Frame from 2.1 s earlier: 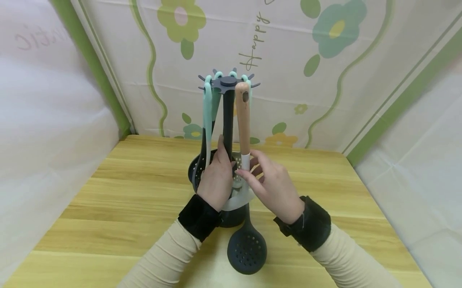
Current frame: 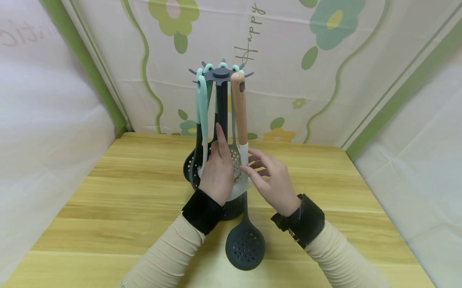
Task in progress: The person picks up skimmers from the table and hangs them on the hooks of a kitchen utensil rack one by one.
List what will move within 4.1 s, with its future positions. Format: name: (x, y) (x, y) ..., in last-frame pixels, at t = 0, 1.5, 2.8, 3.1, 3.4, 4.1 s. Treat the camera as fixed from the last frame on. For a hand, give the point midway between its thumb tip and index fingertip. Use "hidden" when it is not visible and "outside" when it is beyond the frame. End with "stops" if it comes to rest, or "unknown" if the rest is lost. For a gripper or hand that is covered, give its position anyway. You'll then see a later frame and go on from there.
right hand: (243, 161) (251, 182) (241, 203) (241, 206) (242, 206) (249, 205)

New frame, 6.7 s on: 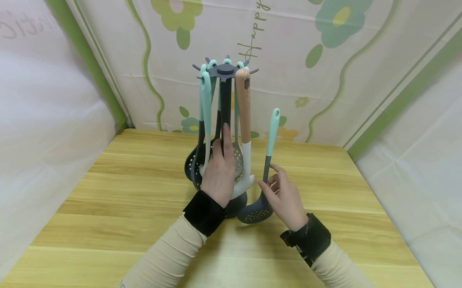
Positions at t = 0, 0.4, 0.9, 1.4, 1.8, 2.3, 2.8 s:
dark gray skimmer with mint handle: (266, 171) (268, 169) (268, 166) (267, 164) (265, 163) (259, 157) (252, 153)
left hand: (228, 141) (229, 142) (229, 142) (228, 145) (229, 149) (229, 156) (228, 163)
right hand: (265, 174) (266, 173) (266, 172) (264, 173) (263, 173) (258, 170) (252, 167)

